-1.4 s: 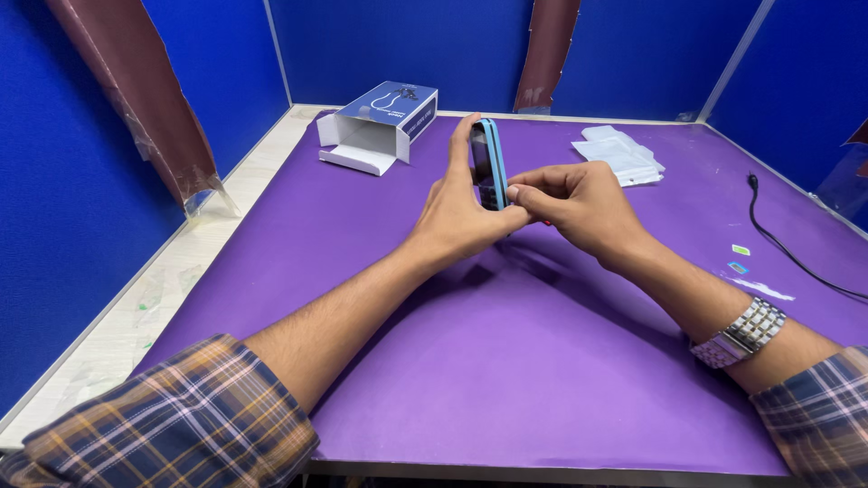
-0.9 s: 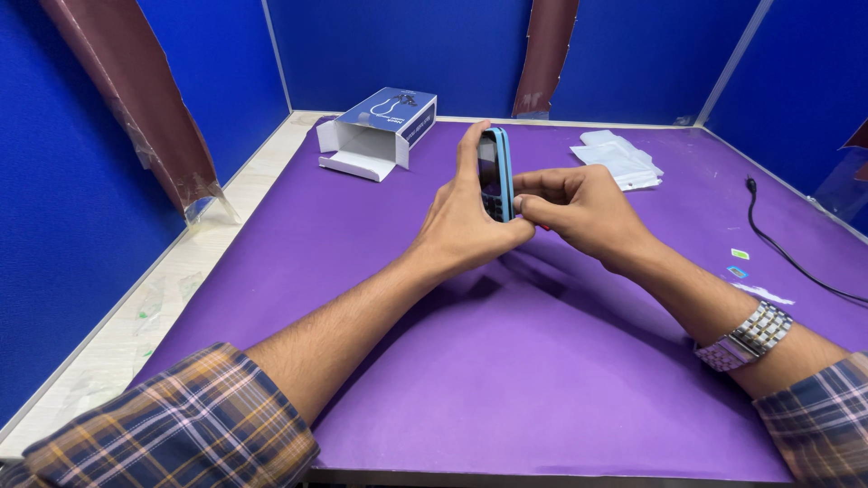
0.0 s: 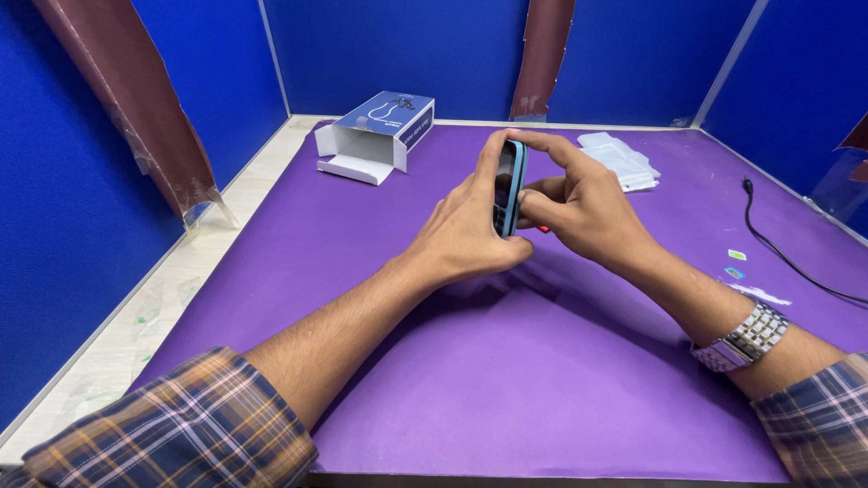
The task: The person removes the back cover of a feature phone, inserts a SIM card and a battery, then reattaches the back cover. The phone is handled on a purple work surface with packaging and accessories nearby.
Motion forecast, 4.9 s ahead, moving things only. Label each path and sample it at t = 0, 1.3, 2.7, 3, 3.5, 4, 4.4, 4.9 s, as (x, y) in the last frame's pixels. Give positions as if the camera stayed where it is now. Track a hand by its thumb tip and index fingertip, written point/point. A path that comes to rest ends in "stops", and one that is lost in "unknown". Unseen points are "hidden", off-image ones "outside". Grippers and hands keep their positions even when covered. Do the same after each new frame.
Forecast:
black feature phone: (506, 187) (505, 188) (501, 180) (508, 179) (511, 177) (481, 183) (463, 185) (465, 187)
light blue phone back cover: (517, 187) (519, 187) (517, 176) (522, 175) (524, 169) (487, 177) (467, 177) (469, 179)
left hand: (516, 244)/(497, 122) (522, 221)/(512, 148) (511, 211)/(498, 164) (516, 212)/(503, 162) (521, 210)/(500, 158) (478, 149)/(465, 157) (452, 153)/(448, 167) (448, 153)/(452, 170)
right hand: (521, 196)/(516, 138) (532, 177)/(519, 155) (529, 174)/(517, 159) (529, 172)/(522, 163) (532, 183)/(527, 159) (522, 188)/(514, 182) (513, 207)/(507, 195) (511, 207)/(502, 180)

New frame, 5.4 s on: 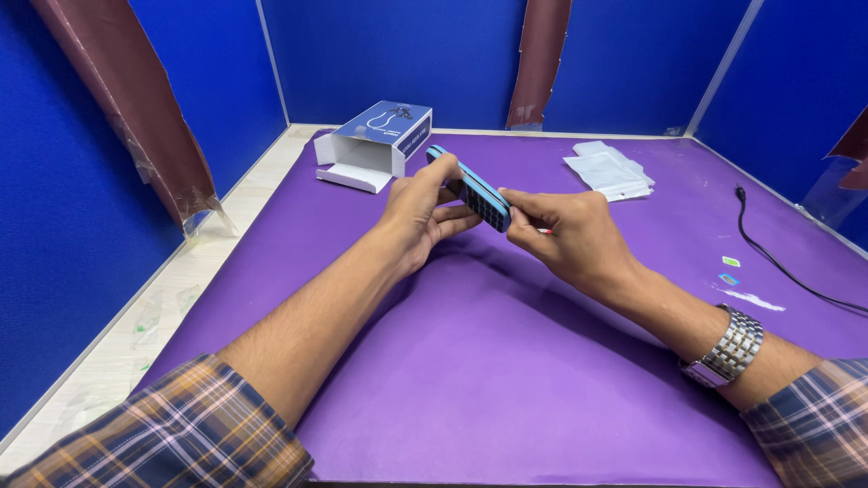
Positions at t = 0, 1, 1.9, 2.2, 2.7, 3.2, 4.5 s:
black feature phone: (471, 192) (466, 182) (467, 202) (467, 205) (467, 210) (478, 214) (459, 210)
light blue phone back cover: (475, 182) (466, 169) (478, 197) (478, 198) (479, 202) (477, 198) (477, 190)
left hand: (457, 170)/(465, 181) (502, 197)/(486, 181) (471, 184)/(469, 194) (471, 184)/(472, 197) (474, 190)/(474, 201) (472, 198)/(472, 201) (474, 161)/(469, 181)
right hand: (513, 218)/(501, 189) (512, 215)/(502, 186) (508, 215)/(498, 195) (505, 217)/(498, 198) (502, 224)/(499, 208) (503, 224)/(499, 205) (503, 219)/(504, 199)

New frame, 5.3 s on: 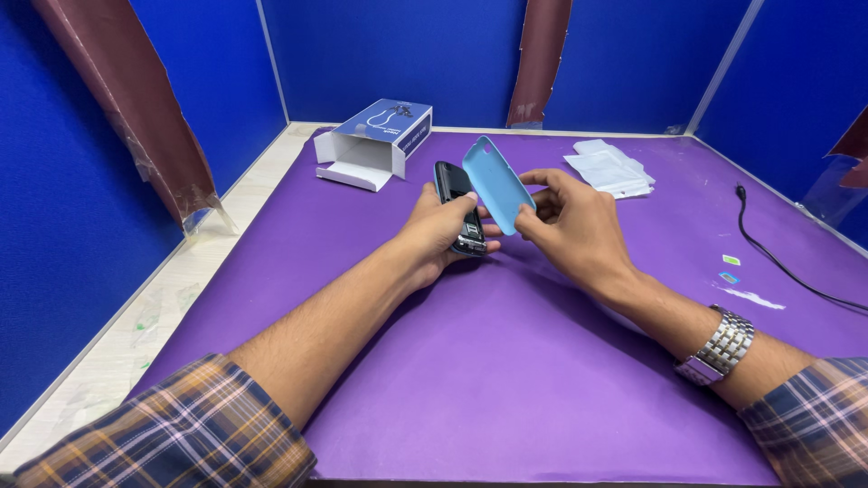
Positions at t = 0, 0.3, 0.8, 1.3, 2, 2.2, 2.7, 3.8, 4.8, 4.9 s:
black feature phone: (460, 209) (462, 211) (468, 221) (486, 248) (477, 253) (471, 254) (464, 254) (482, 260) stops
light blue phone back cover: (498, 184) (515, 175) (556, 189) (568, 205) (561, 218) (560, 221) (558, 221) (569, 230) stops
left hand: (473, 195)/(462, 189) (470, 201)/(463, 195) (470, 208)/(446, 180) (487, 231)/(463, 205) (483, 237)/(459, 219) (479, 237)/(455, 223) (478, 240)/(454, 224) (458, 200)/(452, 208) (502, 301)/(492, 197) (505, 300)/(493, 197)
right hand: (522, 209)/(525, 180) (551, 182)/(552, 175) (588, 197)/(589, 193) (596, 209)/(600, 215) (600, 219)/(617, 231) (598, 223)/(618, 237) (595, 227)/(616, 235) (610, 184)/(609, 202) (722, 274)/(753, 275) (716, 274)/(747, 274)

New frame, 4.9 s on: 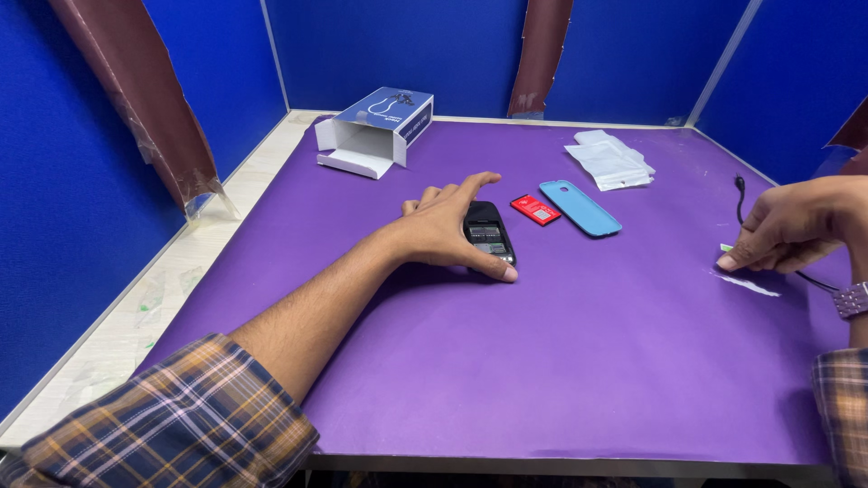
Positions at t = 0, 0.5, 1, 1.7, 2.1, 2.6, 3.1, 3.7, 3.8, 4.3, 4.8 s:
blue SIM card: hidden hidden hidden (702, 247) (646, 220) (550, 206) (535, 209) (527, 203) stops
left hand: (505, 284)/(494, 181) (505, 285)/(495, 180) (505, 285)/(494, 179) (505, 285)/(496, 180) (536, 265)/(511, 186) (542, 206)/(535, 208) (530, 211)/(528, 211) (520, 200)/(522, 202) stops
right hand: (716, 261)/(747, 261) (715, 261)/(739, 259) (714, 264)/(734, 258) (707, 249)/(718, 250) (651, 209)/(650, 226) (563, 199)/(551, 217) (674, 235)/(691, 238) (720, 270)/(736, 270) (719, 266)/(735, 268) (715, 267)/(732, 269) (712, 270)/(729, 268)

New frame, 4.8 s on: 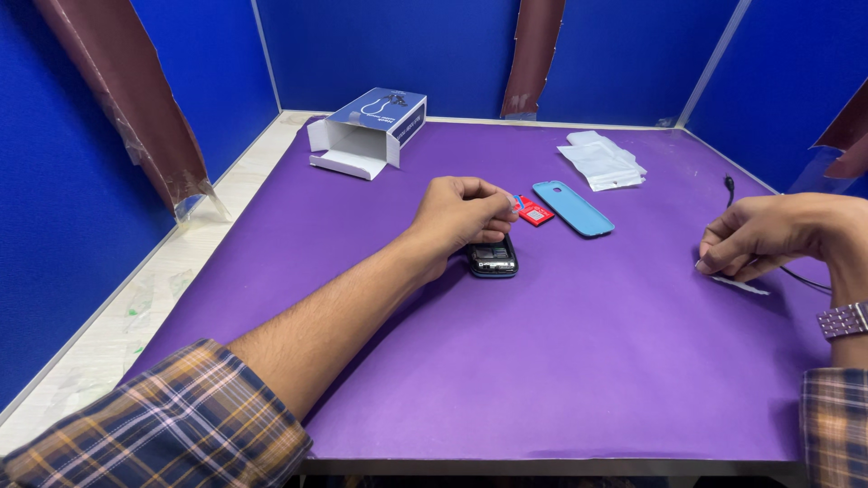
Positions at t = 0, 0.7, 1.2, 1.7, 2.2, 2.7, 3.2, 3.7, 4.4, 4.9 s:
blue SIM card: (517, 199) (524, 199) (529, 197) (534, 192) (533, 192) stops
small dark SIM adapter frame: (700, 264) (535, 199) (534, 202) (536, 197) (535, 197) stops
left hand: (508, 200)/(510, 204) (515, 198)/(515, 206) (518, 197)/(519, 204) (525, 193)/(527, 198) (524, 190)/(526, 195) (526, 195)/(528, 197) (520, 195)/(520, 203) stops
right hand: (701, 269)/(717, 267) (553, 197)/(539, 193) (539, 204)/(524, 203) (546, 194)/(537, 195) (545, 191)/(541, 203) (545, 194)/(539, 205) (540, 195)/(534, 207) (537, 200)/(535, 208) (541, 197)/(537, 205) (534, 204)/(535, 213)

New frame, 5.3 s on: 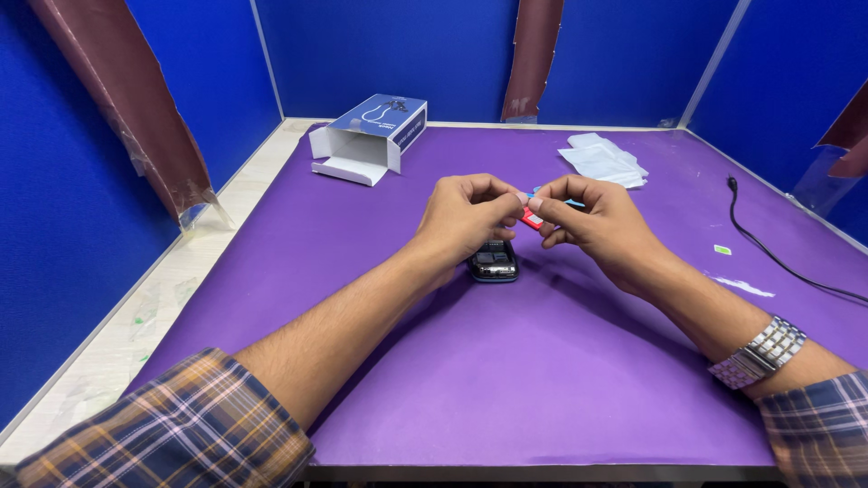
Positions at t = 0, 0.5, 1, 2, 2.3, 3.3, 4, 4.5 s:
blue SIM card: (528, 198) (526, 203) (525, 203) (527, 187) (532, 183) (535, 202) (525, 225) (511, 246)
left hand: (522, 197)/(522, 205) (519, 202)/(520, 204) (517, 197)/(516, 207) (522, 191)/(524, 207) (523, 191)/(529, 201) (478, 294)/(473, 200) (491, 296)/(482, 188) (506, 297)/(474, 213)
right hand: (535, 204)/(534, 210) (530, 207)/(529, 217) (534, 204)/(533, 215) (532, 195)/(516, 182) (537, 188)/(521, 180) (541, 210)/(536, 205) (528, 233)/(525, 226) (513, 257)/(515, 250)

